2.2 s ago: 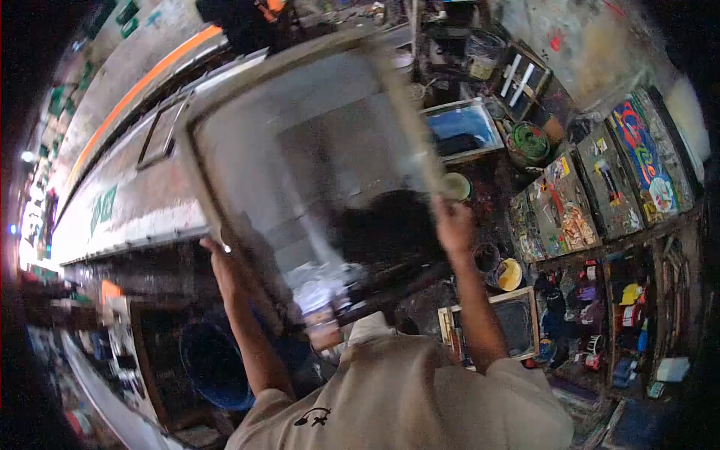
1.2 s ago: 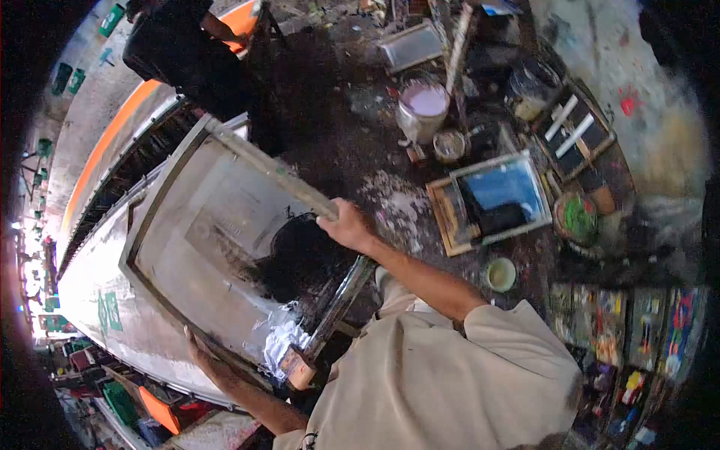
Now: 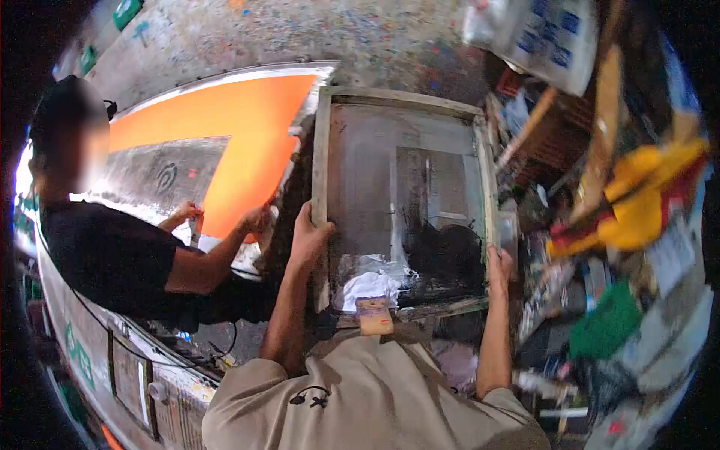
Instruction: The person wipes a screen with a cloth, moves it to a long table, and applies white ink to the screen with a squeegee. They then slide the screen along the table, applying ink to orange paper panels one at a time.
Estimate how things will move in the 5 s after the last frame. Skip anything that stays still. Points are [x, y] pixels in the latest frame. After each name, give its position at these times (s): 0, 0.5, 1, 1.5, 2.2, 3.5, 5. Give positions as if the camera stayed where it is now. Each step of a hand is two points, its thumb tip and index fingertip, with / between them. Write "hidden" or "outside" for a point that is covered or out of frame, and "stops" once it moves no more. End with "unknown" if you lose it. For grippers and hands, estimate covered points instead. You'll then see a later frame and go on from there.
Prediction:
wooden screen printing frame: [405, 205] [368, 121] [342, 79] [308, 83] [294, 104] [305, 102] [311, 97]
small wooden squeegee: [375, 317] [379, 210] [368, 140] [365, 100] [353, 95] [348, 83] [340, 85]
left hand: [331, 230]/[324, 205] [329, 130]/[312, 129] [317, 95]/[307, 101] [315, 107]/[312, 113] [338, 120]/[340, 132] [349, 104]/[358, 109] [350, 103]/[358, 109]
right hand: [491, 245]/[492, 248] [437, 133]/[436, 139] [393, 76]/[395, 82] [332, 68]/[329, 70] [286, 79]/[282, 83] [277, 86]/[271, 88] [343, 74]/[343, 77]

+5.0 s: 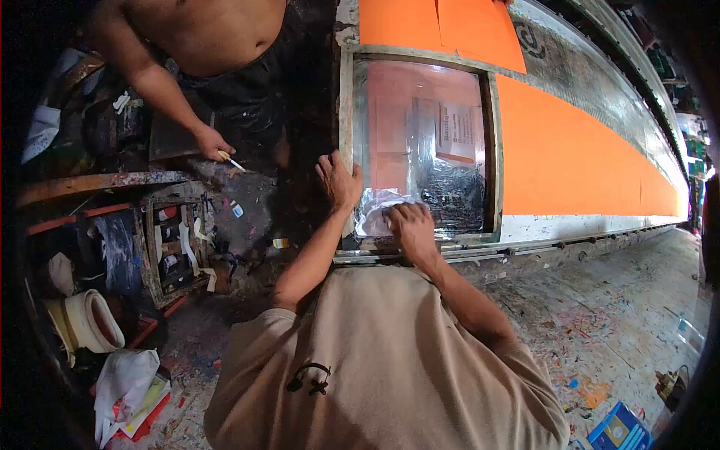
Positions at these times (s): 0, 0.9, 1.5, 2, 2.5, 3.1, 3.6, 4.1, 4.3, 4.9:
wooden screen printing frame: [420, 146] [420, 144] [421, 143] [418, 138] [418, 131] [419, 134] [424, 136] [510, 139] [515, 148] [506, 148]
small wooden squeegee: [394, 217] [398, 209] [390, 207] [388, 158] [386, 166] [387, 165] [433, 183] [548, 187] [545, 199] [539, 205]
left hand: [355, 165]/[337, 152] [355, 167]/[338, 153] [355, 166]/[337, 153] [352, 160]/[335, 154] [351, 159]/[334, 153] [354, 175]/[336, 159] [360, 172]/[343, 157] [464, 160]/[442, 143] [467, 173]/[449, 159] [458, 177]/[445, 166]
right hand: [394, 224]/[390, 213] [401, 224]/[390, 209] [391, 218]/[384, 205] [392, 164]/[388, 155] [389, 159]/[384, 147] [392, 162]/[387, 154] [443, 190]/[440, 175] [562, 187]/[554, 185] [559, 202]/[553, 196] [548, 207]/[546, 201]

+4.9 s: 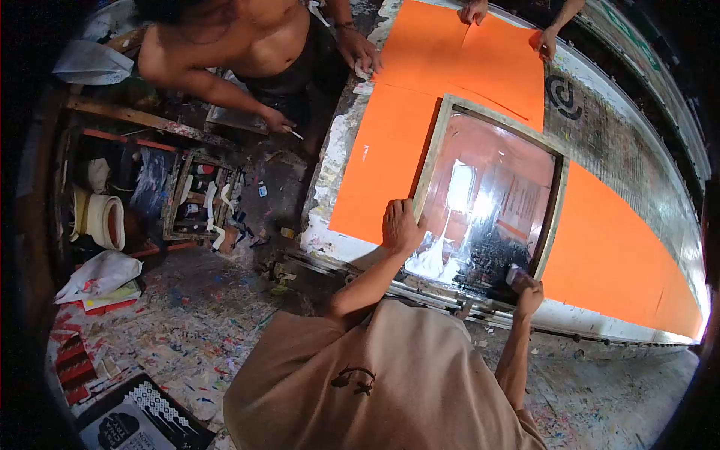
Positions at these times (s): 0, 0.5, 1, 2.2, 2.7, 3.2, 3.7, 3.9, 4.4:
wooden screen printing frame: [487, 202] [487, 193] [489, 199] [566, 241] [569, 229] [569, 231] [577, 240] [596, 246] [608, 262]
small wooden squeegee: [519, 278] [456, 189] [463, 184] [577, 292] [548, 216] [545, 224] [581, 284] [602, 290] [607, 301]
left hand: [421, 217]/[409, 202] [423, 215]/[408, 198] [426, 219]/[414, 201] [508, 249]/[501, 235] [511, 249]/[502, 233] [511, 250]/[503, 235] [516, 250]/[507, 236] [554, 252]/[547, 237] [570, 273]/[567, 261]
right hand: [523, 282]/[524, 275] [463, 186]/[459, 181] [468, 184]/[466, 173] [583, 297]/[585, 288] [553, 216]/[552, 212] [550, 230]/[548, 221] [585, 287]/[586, 279] [611, 295]/[608, 290] [615, 305]/[615, 297]

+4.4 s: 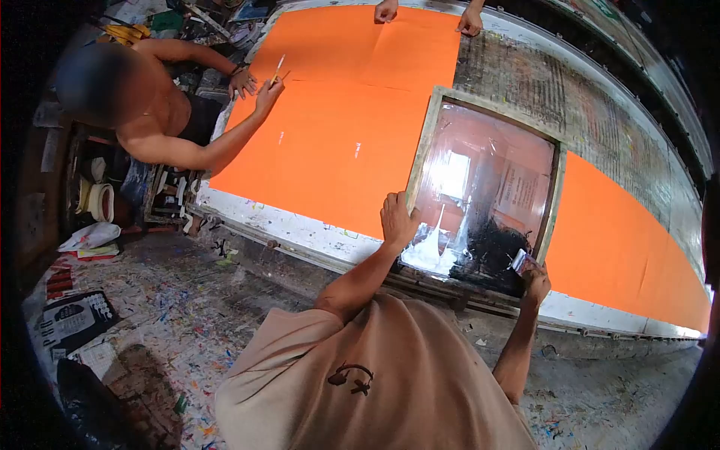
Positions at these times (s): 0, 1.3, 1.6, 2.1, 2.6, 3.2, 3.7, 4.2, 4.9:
wooden screen printing frame: [481, 193] [475, 192] [475, 192] [478, 187] [475, 179] [479, 183] [535, 200] [562, 224] [562, 213]
small wooden squeegee: [524, 263] [442, 260] [436, 243] [432, 259] [452, 182] [450, 195] [568, 267] [578, 286] [538, 209]
left hand: [414, 210]/[403, 194] [438, 259]/[441, 274] [423, 234]/[426, 251] [411, 202]/[400, 193] [417, 207]/[403, 193] [418, 209]/[405, 196] [477, 209]/[465, 197] [509, 239]/[501, 227] [507, 236]/[501, 225]
right hand: [537, 268]/[540, 259] [445, 273]/[455, 259] [437, 251]/[438, 232] [435, 264]/[435, 251] [453, 187]/[454, 176] [454, 205]/[453, 187] [580, 277]/[578, 267] [590, 291]/[588, 281] [540, 211]/[541, 203]

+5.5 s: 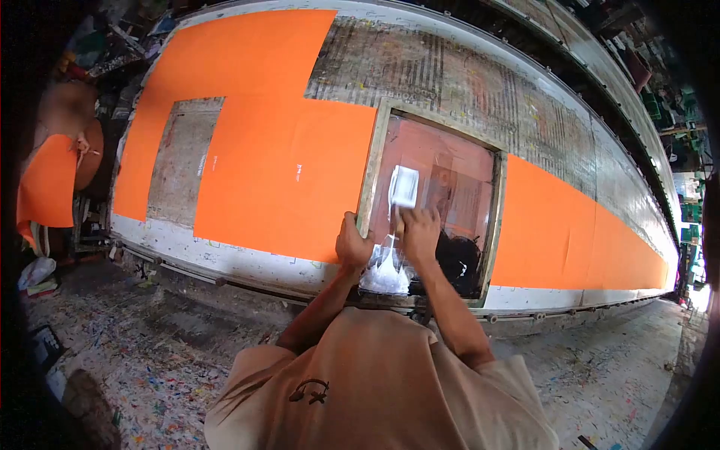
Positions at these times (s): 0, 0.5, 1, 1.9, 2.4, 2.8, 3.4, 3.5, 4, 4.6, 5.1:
wooden screen printing frame: [430, 202] [496, 212] [511, 232] [513, 219] [513, 221] [515, 224] [559, 233] [558, 237] [560, 240] [562, 235] [570, 241]
small wooden squeegee: [399, 220] [527, 263] [533, 278] [494, 196] [489, 244] [505, 222] [577, 269] [572, 273] [563, 281] [545, 248] [562, 261]
left hand: [370, 232]/[356, 219] [443, 226]/[431, 214] [459, 246]/[450, 236] [462, 246]/[451, 234] [465, 246]/[455, 239] [466, 245]/[453, 235] [528, 245]/[520, 236] [529, 252]/[523, 244] [522, 256]/[516, 249] [525, 258]/[519, 249] [537, 259]/[530, 250]
right hand: [403, 224]/[401, 210] [540, 264]/[534, 259] [542, 279]/[536, 271] [493, 197]/[491, 196] [491, 248]/[490, 241] [509, 223]/[507, 212] [584, 270]/[582, 270] [578, 276]/[576, 275] [569, 281]/[568, 276] [546, 248]/[544, 246] [563, 264]/[562, 258]

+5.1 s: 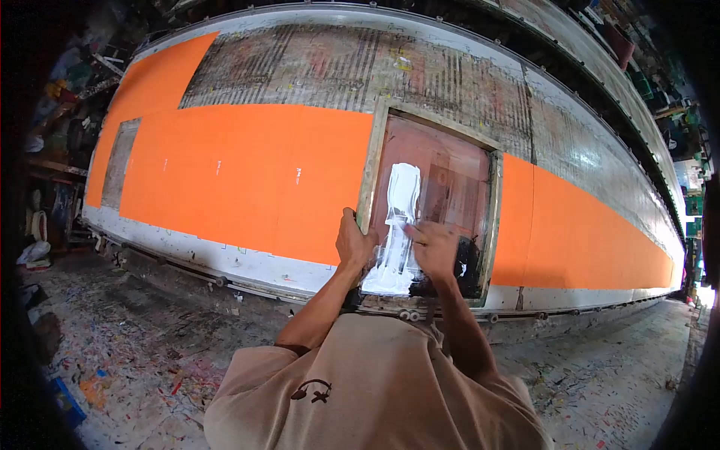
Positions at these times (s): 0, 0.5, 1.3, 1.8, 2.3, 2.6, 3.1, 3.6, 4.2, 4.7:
wooden screen printing frame: [428, 202] [504, 214] [507, 217] [505, 214] [516, 222] [545, 224] [558, 238] [557, 229] [559, 233] [578, 236]
small wooden squeegee: [413, 233] [537, 259] [499, 243] [488, 232] [527, 257] [563, 268] [573, 279] [549, 214] [551, 217] [588, 275]
left hand: [370, 230]/[354, 218] [458, 230]/[447, 219] [461, 244]/[449, 235] [459, 246]/[449, 234] [469, 245]/[459, 235] [510, 235]/[503, 226] [524, 254]/[518, 247] [523, 254]/[517, 246] [529, 258]/[521, 248] [553, 251]/[546, 244]
right hand: [416, 237]/[412, 229] [546, 265]/[544, 261] [499, 247]/[496, 244] [492, 232]/[491, 227] [532, 260]/[529, 254] [575, 273]/[570, 269] [581, 280]/[578, 273] [549, 218]/[548, 221] [549, 220]/[548, 220] [595, 276]/[592, 274]

